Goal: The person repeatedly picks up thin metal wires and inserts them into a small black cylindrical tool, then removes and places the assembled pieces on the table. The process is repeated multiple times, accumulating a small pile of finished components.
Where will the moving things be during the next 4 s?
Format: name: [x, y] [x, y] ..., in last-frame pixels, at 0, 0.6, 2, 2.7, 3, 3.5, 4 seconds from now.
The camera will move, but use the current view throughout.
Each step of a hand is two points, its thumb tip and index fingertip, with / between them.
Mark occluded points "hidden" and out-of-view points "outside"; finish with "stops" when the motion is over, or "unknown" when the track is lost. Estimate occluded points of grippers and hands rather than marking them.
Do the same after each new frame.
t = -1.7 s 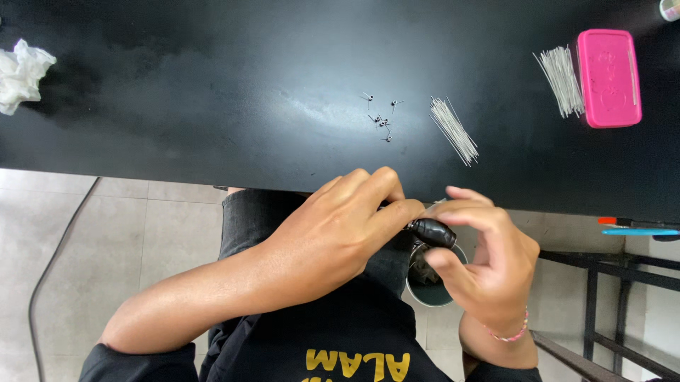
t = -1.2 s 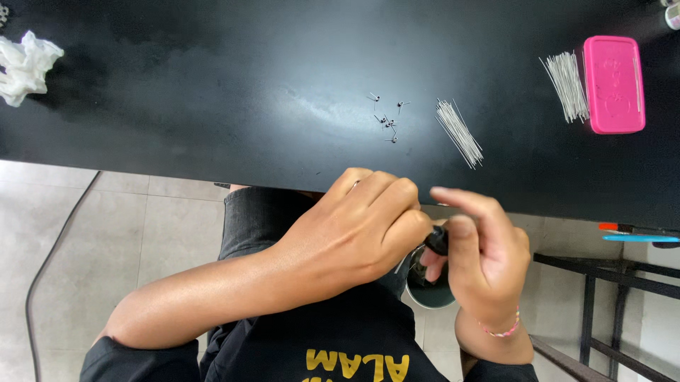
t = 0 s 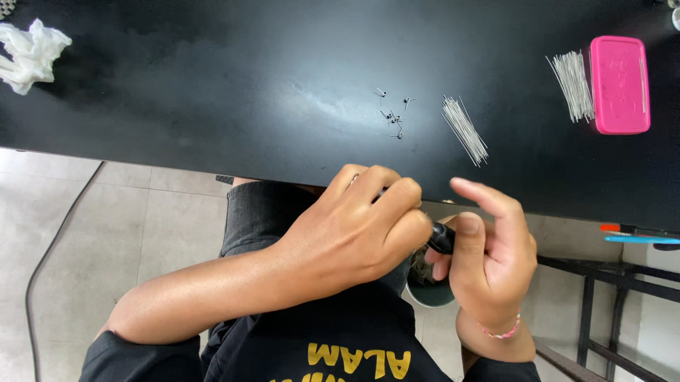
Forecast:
black cylindrical winding tool: [442, 239] [445, 242] [441, 231] [437, 240] [454, 233] [466, 217] [486, 166]
left hand: [402, 203]/[394, 228] [430, 220]/[420, 220] [403, 203]/[425, 204] [427, 205]/[404, 222] [427, 228]/[437, 212] [406, 231]/[417, 176] [386, 143]/[363, 89]
right hand: [474, 212]/[461, 184] [468, 249]/[432, 186] [436, 237]/[447, 210] [454, 232]/[445, 183] [482, 204]/[427, 171] [453, 228]/[494, 182] [463, 141]/[476, 135]

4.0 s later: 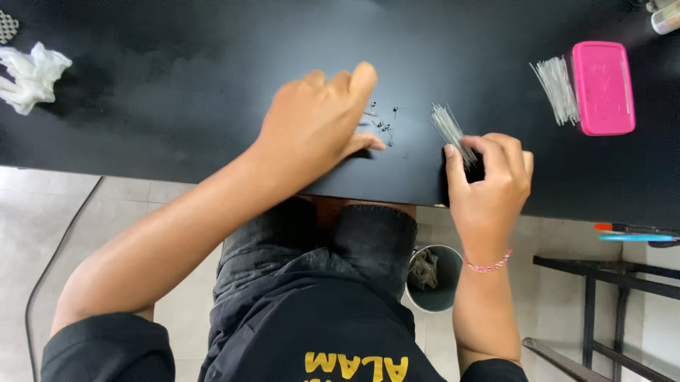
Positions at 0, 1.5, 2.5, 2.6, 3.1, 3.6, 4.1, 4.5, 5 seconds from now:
black-handled tool with metal rod: hidden [409, 254] [409, 220] [408, 219] [407, 223] [386, 205] [393, 211] [399, 216] [406, 221]
black cylindrical winding tool: [474, 170] hidden [470, 232] [463, 228] [444, 231] [436, 224] [440, 232] [433, 231] [447, 243]
thin metal wire: hidden [437, 266] [443, 185] [444, 184] [433, 187] [423, 259] [446, 208] hidden hidden
left hand: [376, 150]/[352, 99] [400, 234]/[398, 234] [419, 230]/[434, 208] [419, 232]/[433, 209] [417, 233]/[430, 217] [415, 213]/[416, 205] [413, 206]/[422, 204] [400, 207]/[393, 227] [412, 210]/[419, 218]
right hand: [451, 147]/[462, 140] [461, 274]/[460, 265] [480, 244]/[482, 215] [473, 239]/[478, 215] [440, 240]/[463, 221] [433, 187]/[437, 243] [438, 241]/[452, 225] [454, 216]/[455, 195] [445, 245]/[437, 204]

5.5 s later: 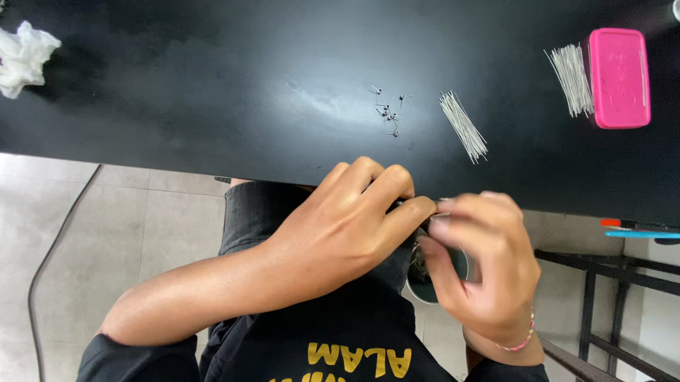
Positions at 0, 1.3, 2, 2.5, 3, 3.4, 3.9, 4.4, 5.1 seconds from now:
black-handled tool with metal rod: [397, 205] hidden [402, 215] [392, 204] [406, 218] [400, 211] [393, 203] [396, 184] [403, 153]
black cylindrical winding tool: [430, 227] [441, 230] [445, 232] [435, 233] [442, 245] [448, 236] [518, 192] [488, 158] hidden
left hand: [402, 195]/[415, 203] [403, 201]/[418, 203] [411, 198]/[421, 201] [390, 201]/[409, 209] [405, 201]/[413, 222] [421, 214]/[443, 194] [397, 218]/[414, 165] [397, 145]/[358, 96] [410, 174]/[425, 158]
right hand: [424, 233]/[445, 217] [423, 243]/[447, 244] [436, 228]/[442, 177] [420, 237]/[433, 207] [467, 214]/[440, 177] [462, 210]/[442, 163] [502, 199]/[532, 174] [475, 135]/[478, 142] [464, 205]/[465, 196]

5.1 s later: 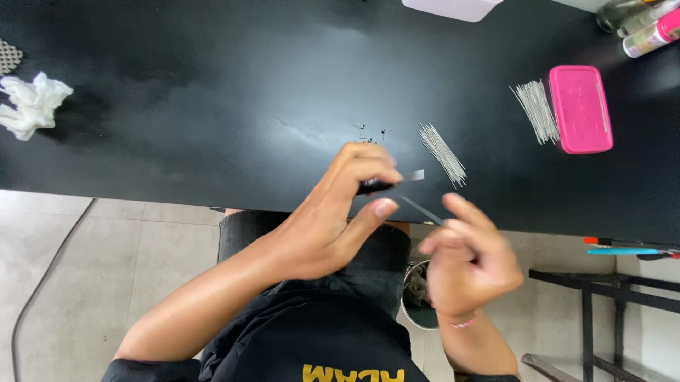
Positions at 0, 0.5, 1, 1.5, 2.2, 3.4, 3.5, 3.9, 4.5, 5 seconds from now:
black-handled tool with metal rod: [380, 185] [398, 272] [397, 267] [394, 236] hidden hidden hidden [389, 240] stops
black cylindrical winding tool: hidden hidden hidden [457, 240] [433, 248] [418, 250] [424, 258] [427, 258] [413, 248] [420, 263]
thin metal wire: [422, 210] [429, 279] [425, 278] [426, 206] [421, 201] hidden hidden [387, 289] hidden hidden
left hand: [387, 203]/[401, 188] [386, 254]/[387, 251] [393, 269]/[408, 259] [394, 242]/[420, 224] [410, 256]/[418, 231] [383, 225]/[378, 249] [389, 227]/[376, 251] [389, 225]/[394, 239] [379, 220]/[381, 236] [400, 232]/[384, 247]
right hand: [440, 229]/[441, 221] [463, 284]/[453, 276] [447, 288]/[446, 281] [458, 240]/[459, 221] [418, 257]/[442, 230] [430, 240]/[446, 212] [447, 230]/[434, 199] [445, 247]/[417, 224] [407, 260]/[412, 260] [440, 243]/[416, 212]

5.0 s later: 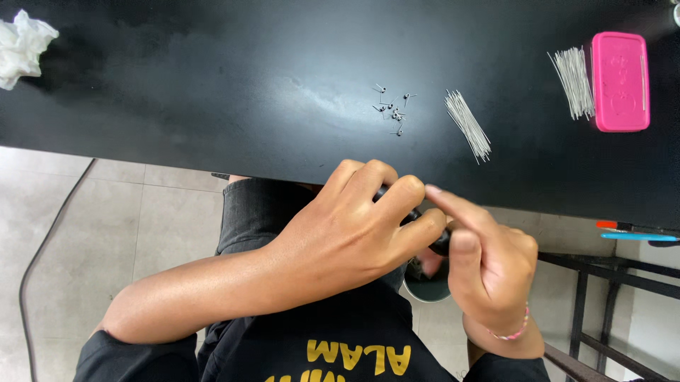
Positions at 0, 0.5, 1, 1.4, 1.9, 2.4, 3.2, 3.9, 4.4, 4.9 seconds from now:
black-handled tool with metal rod: [410, 216] [402, 212] [404, 215] [402, 213] [405, 214] [408, 215] [398, 194] [373, 112] [428, 138] [428, 260]
black cylindrical winding tool: [441, 243] [446, 237] [441, 241] [447, 235] [432, 227] [442, 245] [478, 201] [486, 208] [491, 213] hidden
thin metal wire: hidden hidden hidden hidden hidden hidden hidden hidden [444, 185] [451, 267]
left hand: [425, 209]/[406, 225] [404, 200]/[422, 209] [409, 203]/[395, 230] [404, 195]/[406, 213] [397, 197]/[406, 210] [407, 199]/[414, 218] [408, 212]/[412, 156] [390, 129]/[362, 106] [427, 164]/[422, 172] [419, 236]/[419, 237]
right hand: [467, 222]/[439, 188] [486, 261]/[439, 189] [468, 216]/[454, 175] [431, 230]/[432, 189] [425, 238]/[438, 239] [475, 217]/[447, 187] [452, 209]/[499, 163] [485, 129]/[481, 138] [467, 187]/[460, 200] [488, 270]/[485, 261]

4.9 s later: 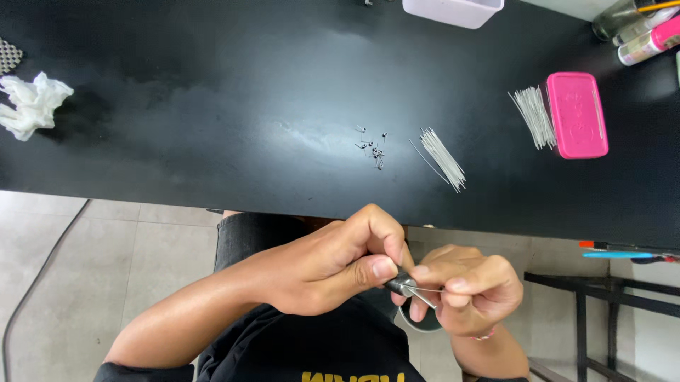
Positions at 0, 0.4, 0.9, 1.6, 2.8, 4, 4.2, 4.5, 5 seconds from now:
black-handled tool with metal rod: [402, 283] [402, 283] [405, 262] [392, 245] hidden [384, 236] [377, 233] [365, 226] [389, 247]
black cylindrical winding tool: hidden hidden hidden [439, 252] [429, 259] [426, 257] [419, 251] [428, 263] [421, 269]
thin metal wire: [428, 290] [426, 294] [406, 286] [424, 210] hidden hidden hidden [408, 242] hidden
left hand: [391, 262]/[394, 263] [391, 264]/[391, 262] [397, 278]/[430, 279] [400, 254]/[411, 238] [407, 242]/[412, 236] [391, 228]/[399, 235] [388, 227]/[396, 234] [392, 236]/[379, 258] [413, 246]/[405, 240]
right hand: [461, 291]/[457, 282] [445, 308]/[447, 297] [448, 274]/[445, 290] [446, 262]/[449, 251] [432, 269]/[440, 250] [438, 277]/[416, 225] [411, 259]/[423, 257] [450, 239]/[436, 202] [429, 258]/[416, 205]

